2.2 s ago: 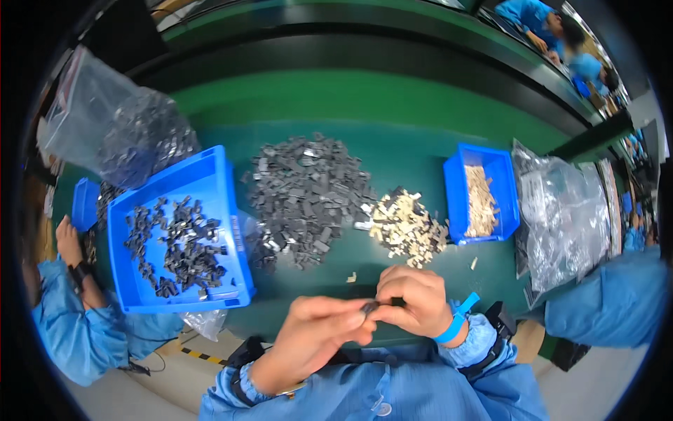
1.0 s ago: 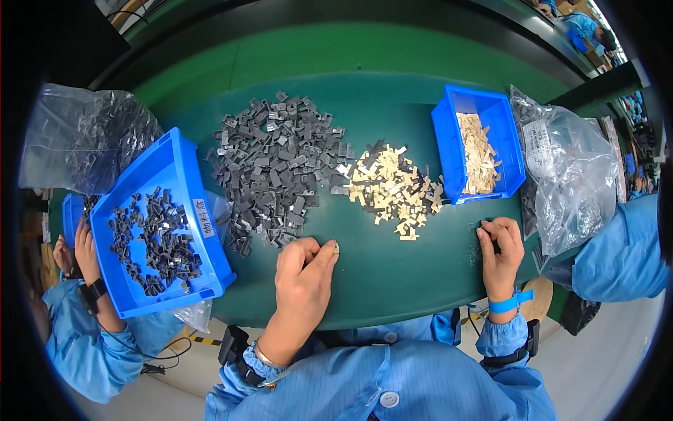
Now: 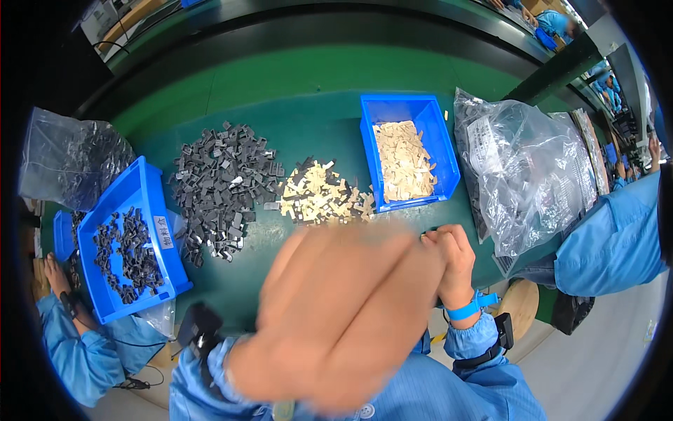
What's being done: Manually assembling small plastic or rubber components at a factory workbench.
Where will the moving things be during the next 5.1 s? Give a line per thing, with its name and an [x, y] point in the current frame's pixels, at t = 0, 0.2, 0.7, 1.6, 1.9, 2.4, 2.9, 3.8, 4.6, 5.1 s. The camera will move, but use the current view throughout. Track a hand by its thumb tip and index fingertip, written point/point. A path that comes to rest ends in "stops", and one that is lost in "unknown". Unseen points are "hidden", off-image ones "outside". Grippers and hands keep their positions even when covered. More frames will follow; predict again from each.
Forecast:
narrow beige backing paper strip: [426, 236] [427, 237] [425, 237] [423, 238] [433, 148] hidden hidden hidden hidden hidden
small black adhesive flex piece with beige backing: hidden hidden hidden hidden hidden hidden hidden [317, 218] [319, 213] [306, 243]
left hand: [396, 258]/[415, 256] [406, 184]/[413, 170] [332, 226]/[346, 210] [242, 304]/[242, 293] [246, 303]/[245, 292] [278, 290]/[272, 284] [285, 287]/[280, 273] [313, 225]/[319, 226] [309, 238]/[311, 221] [300, 254]/[309, 247]
right hand: [429, 241]/[435, 236] [432, 242]/[438, 236] [432, 244]/[436, 244] [437, 243]/[440, 241] [451, 164]/[456, 164] [390, 211]/[388, 198] [342, 225]/[337, 215] [324, 221]/[327, 212] [334, 215]/[336, 215] [317, 245]/[314, 228]

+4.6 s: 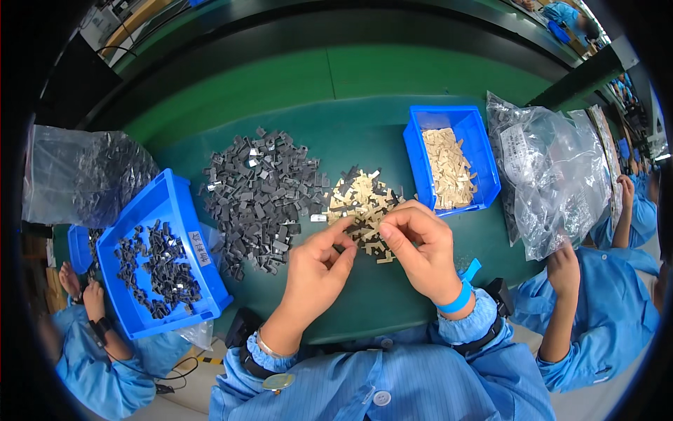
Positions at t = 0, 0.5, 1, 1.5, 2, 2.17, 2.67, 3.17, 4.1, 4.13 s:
small black adhesive flex piece with beige backing: [368, 225] [360, 257] [358, 282] [348, 272] [342, 276] [344, 276] [322, 268] [333, 286] [357, 235] [356, 234]
left hand: [356, 248]/[356, 230] [353, 268]/[361, 260] [348, 289]/[356, 282] [339, 284]/[348, 277] [336, 283]/[334, 268] [341, 285]/[342, 270] [310, 275]/[323, 266] [332, 298]/[339, 293] [324, 265]/[312, 242] [323, 257]/[313, 235]
right hand: [384, 228]/[385, 227] [371, 259]/[371, 245] [369, 277]/[360, 268] [361, 279]/[356, 272] [356, 283]/[349, 278] [354, 281]/[346, 276] [405, 239]/[403, 234] [483, 175]/[485, 170] [366, 249]/[370, 244] [369, 246]/[373, 241]

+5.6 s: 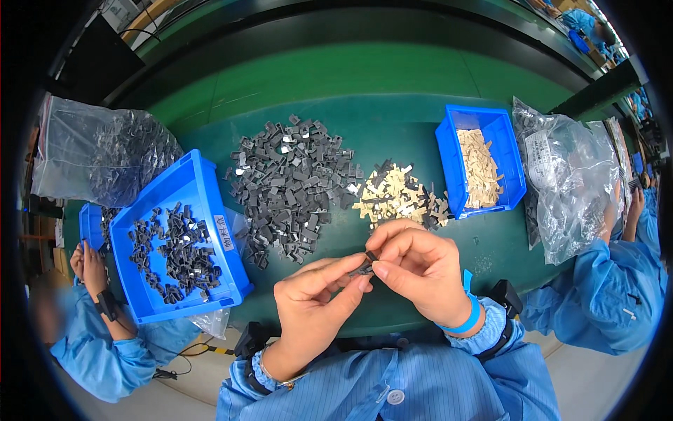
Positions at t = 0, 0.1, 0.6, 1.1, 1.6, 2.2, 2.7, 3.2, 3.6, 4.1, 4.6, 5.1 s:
small black plastic clip: [361, 272] [360, 271] [363, 272] [364, 272] [362, 272] [372, 280] [374, 278] [381, 290] [161, 274] hidden hidden hidden
left hand: [362, 284]/[362, 255] [362, 284]/[363, 255] [365, 284]/[365, 256] [366, 284]/[364, 256] [361, 285]/[363, 259] [373, 290]/[377, 257] [366, 288]/[377, 254] [360, 296]/[382, 282] [168, 285]/[156, 264] [313, 285]/[317, 262] [367, 279]/[384, 287] [372, 290]/[381, 279]

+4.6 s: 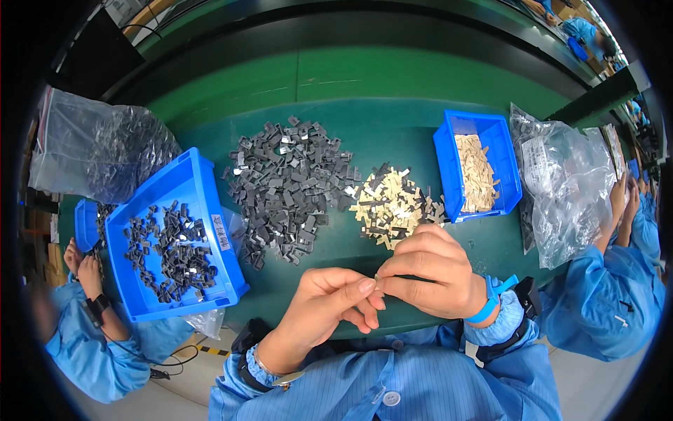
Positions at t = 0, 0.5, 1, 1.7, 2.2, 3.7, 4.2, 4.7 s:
small black adhesive flex piece with beige backing: [376, 282] [373, 281] [362, 271] [363, 278] [366, 273] [377, 296] [381, 301] [386, 235]
left hand: [365, 281]/[381, 289] [369, 291]/[378, 281] [357, 283]/[366, 280] [354, 282]/[357, 271] [360, 283]/[365, 268] [365, 305]/[380, 311] [372, 312]/[387, 316] [337, 244]/[331, 222]
right hand: [398, 291]/[390, 281] [382, 287]/[382, 274] [389, 270]/[380, 266] [376, 283]/[370, 277] [375, 280]/[367, 273] [503, 183]/[503, 173] [397, 296]/[398, 290] [398, 238]/[399, 236]

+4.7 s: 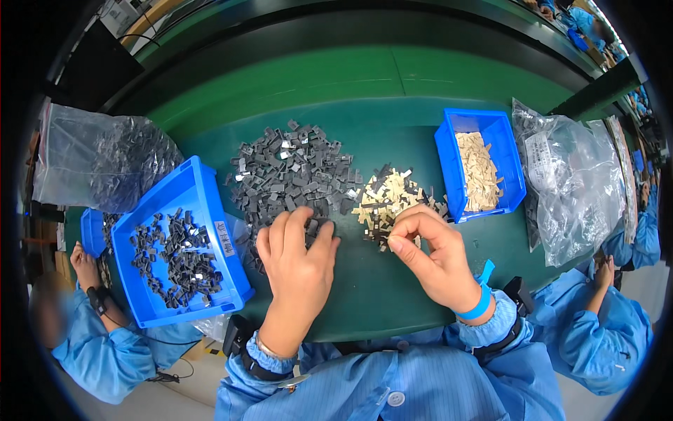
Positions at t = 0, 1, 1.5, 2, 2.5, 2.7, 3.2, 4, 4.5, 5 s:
small black adhesive flex piece with beige backing: [383, 239] [368, 262] [366, 261] [366, 262] [360, 266] hidden hidden hidden hidden hidden
small black plastic clip: hidden [360, 278] [357, 276] [357, 277] [351, 276] [355, 275] [356, 285] [358, 300] hidden hidden
left hand: [336, 249]/[329, 227] [365, 291]/[365, 262] [364, 289]/[360, 260] [364, 291]/[359, 261] [354, 286]/[352, 262] [356, 285]/[350, 245] [363, 295]/[369, 256] [330, 302]/[353, 283] [159, 276]/[145, 245] [319, 294]/[326, 276]
right hand: [395, 241]/[397, 239] [380, 271]/[379, 268] [376, 274]/[376, 269] [372, 277]/[377, 269] [362, 277]/[371, 264] [368, 276]/[369, 263] [366, 287]/[370, 287] [361, 295]/[385, 285] [383, 214]/[380, 207] [377, 215]/[377, 206]

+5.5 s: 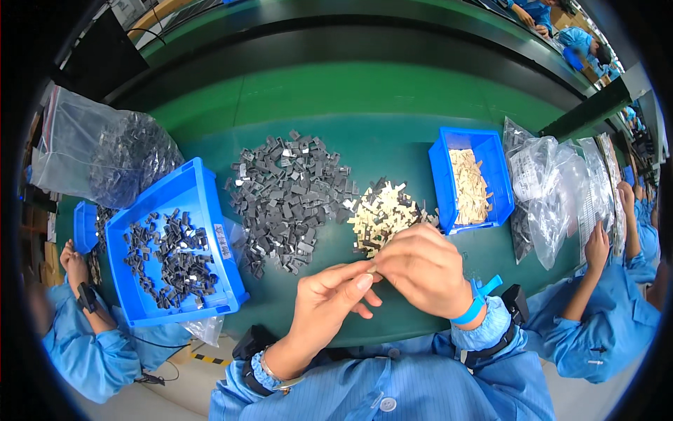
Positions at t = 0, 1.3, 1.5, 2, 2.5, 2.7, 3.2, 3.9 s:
small black adhesive flex piece with beige backing: [372, 270] [363, 277] [364, 278] [364, 282] [363, 280] [363, 279] [337, 274] [372, 305]
left hand: [366, 280]/[375, 265] [355, 285]/[366, 273] [357, 284]/[368, 279] [356, 289]/[356, 275] [359, 289]/[358, 275] [356, 287]/[362, 276] [333, 283]/[328, 271] [365, 318]/[377, 314]
right hand: [387, 267]/[387, 261] [377, 283]/[369, 277] [376, 282]/[370, 277] [376, 288]/[369, 284] [371, 284]/[362, 280] [373, 284]/[366, 281] [503, 188]/[504, 184] [387, 302]/[386, 296]

